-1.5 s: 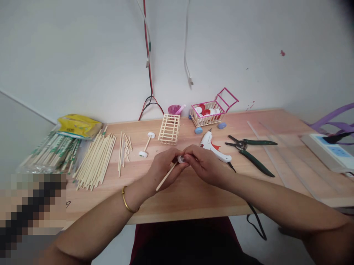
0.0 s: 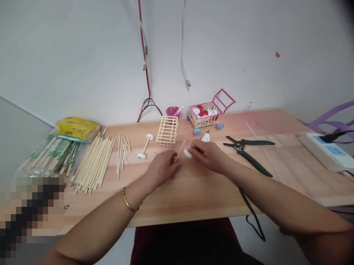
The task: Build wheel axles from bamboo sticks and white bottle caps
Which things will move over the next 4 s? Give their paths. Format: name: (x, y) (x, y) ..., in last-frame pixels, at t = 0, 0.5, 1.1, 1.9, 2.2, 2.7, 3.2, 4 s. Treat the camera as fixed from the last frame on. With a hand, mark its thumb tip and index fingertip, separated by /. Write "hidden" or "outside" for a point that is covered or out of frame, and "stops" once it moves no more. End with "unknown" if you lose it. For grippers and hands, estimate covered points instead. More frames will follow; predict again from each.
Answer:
white bottle cap: (188, 153) (181, 157) (185, 165) (181, 171) (181, 169) (182, 168) (182, 160) (181, 160)
left hand: (180, 164)/(178, 159) (188, 165)/(189, 153) (191, 171)/(192, 173) (183, 158)/(187, 176) (179, 153)/(183, 176) (180, 153)/(182, 177) (176, 149)/(184, 171) (178, 149)/(181, 167)
right hand: (190, 151)/(194, 156) (188, 158)/(185, 159) (188, 167)/(189, 170) (182, 174)/(181, 163) (178, 178)/(184, 168) (181, 175)/(185, 168) (181, 168)/(184, 161) (177, 166)/(180, 162)

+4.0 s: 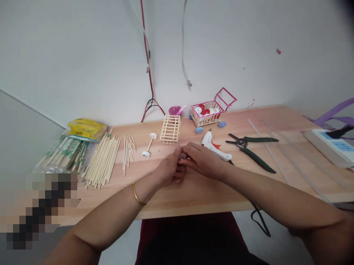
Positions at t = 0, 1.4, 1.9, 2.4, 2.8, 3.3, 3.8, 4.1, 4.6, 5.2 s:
white bottle cap: (183, 156) (184, 158) (181, 157) (182, 156) (182, 155) (180, 152) (183, 149) (184, 155) (184, 159) (180, 157)
left hand: (181, 145)/(183, 163) (188, 161)/(184, 174) (186, 157)/(185, 171) (185, 158)/(184, 170) (185, 157)/(184, 168) (184, 154)/(183, 164) (182, 150)/(188, 155) (183, 147)/(187, 156) (187, 151)/(182, 159) (177, 144)/(184, 164)
right hand: (180, 161)/(182, 158) (186, 165)/(183, 158) (184, 156)/(183, 160) (184, 153)/(183, 157) (184, 151)/(185, 158) (184, 152)/(179, 151) (188, 153)/(188, 154) (188, 154)/(188, 155) (189, 157)/(187, 158) (186, 161)/(181, 158)

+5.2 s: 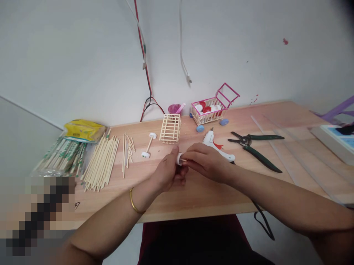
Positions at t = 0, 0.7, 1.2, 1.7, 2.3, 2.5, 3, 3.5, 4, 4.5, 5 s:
white bottle cap: (180, 159) (182, 165) (182, 169) (182, 165) (180, 162) (181, 163) (182, 165) (182, 166) (181, 166) (183, 167) hidden
left hand: (177, 145)/(185, 166) (182, 148)/(186, 167) (182, 149)/(182, 171) (178, 147)/(182, 171) (176, 144)/(181, 165) (179, 145)/(181, 167) (181, 146)/(182, 169) (182, 148)/(183, 170) (182, 147)/(182, 168) (186, 149)/(186, 168) (181, 147)/(187, 165)
right hand: (186, 163)/(181, 160) (184, 168)/(185, 162) (185, 164)/(187, 163) (184, 158)/(184, 160) (184, 164)/(180, 161) (185, 163)/(181, 164) (186, 162)/(185, 164) (186, 161)/(187, 163) (184, 168)/(185, 165) (184, 167)/(191, 166) (184, 160)/(185, 159)

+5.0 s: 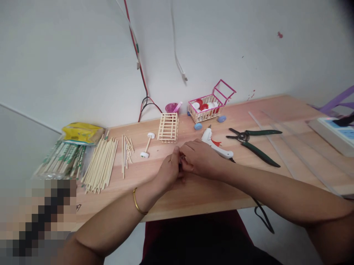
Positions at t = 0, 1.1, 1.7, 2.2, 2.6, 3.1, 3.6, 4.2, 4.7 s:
white bottle cap: hidden (182, 156) (182, 156) (182, 156) (183, 155) (172, 151) (177, 158) (181, 155) (183, 158)
bamboo axle stick: hidden hidden hidden (190, 152) (190, 152) (183, 155) (190, 137) (190, 141) (183, 146)
clear plastic cap liner: hidden hidden (184, 149) (203, 133) (212, 136) (223, 139) stops
left hand: (179, 146)/(185, 164) (178, 144)/(187, 159) (177, 144)/(188, 161) (180, 147)/(189, 152) (181, 149)/(186, 151) (170, 146)/(174, 147) (174, 151)/(176, 153) (183, 159)/(184, 153) (185, 155)/(183, 147)
right hand: (182, 159)/(183, 157) (183, 156)/(182, 153) (186, 149)/(183, 154) (202, 137)/(199, 134) (220, 125)/(220, 119) (190, 153)/(190, 153) (192, 147)/(191, 148) (192, 150)/(190, 150) (189, 154)/(188, 157)

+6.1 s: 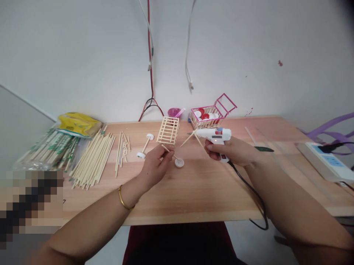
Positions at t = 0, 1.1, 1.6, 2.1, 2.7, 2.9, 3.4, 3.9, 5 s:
bamboo axle stick: (169, 152) (193, 136) (196, 138) (178, 147) (171, 151) stops
white hot glue gun: (215, 136) (227, 133) (240, 122) (232, 125) (204, 152) (202, 151) (199, 153) stops
short bamboo prop stick: (187, 139) (193, 153) stops
left hand: (172, 153)/(173, 154) (206, 141)/(204, 137) (202, 145)/(199, 148) (181, 135)/(185, 137) (173, 151)/(174, 149) (173, 151)/(175, 150) (173, 152)/(176, 151) stops
right hand: (206, 148)/(210, 150) (213, 144)/(214, 146) (220, 129)/(222, 132) (217, 133)/(217, 137) (205, 166)/(203, 164) (202, 165)/(201, 164) (199, 168)/(193, 163) stops

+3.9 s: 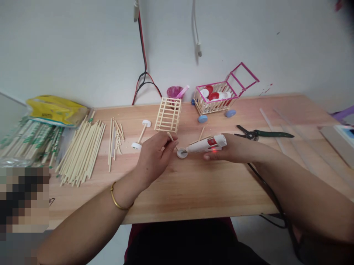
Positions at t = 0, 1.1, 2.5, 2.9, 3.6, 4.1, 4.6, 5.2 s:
bamboo axle stick: (174, 142) (173, 142) (174, 142) (174, 142) (179, 145) (180, 144) (182, 143) (184, 143)
white hot glue gun: (208, 144) (208, 144) (209, 145) (210, 143) (224, 130) (225, 129) (225, 128) (226, 125)
left hand: (175, 142)/(178, 142) (176, 143)/(179, 143) (176, 143)/(179, 142) (176, 143)/(179, 143) (181, 146)/(183, 143) (183, 146)/(185, 144) (185, 146)/(187, 144) (187, 147)/(190, 144)
right hand: (204, 159)/(197, 153) (205, 159)/(199, 153) (206, 160)/(201, 154) (206, 158)/(201, 153) (216, 143)/(206, 134) (215, 143)/(208, 138) (217, 143)/(206, 135) (217, 139)/(206, 131)

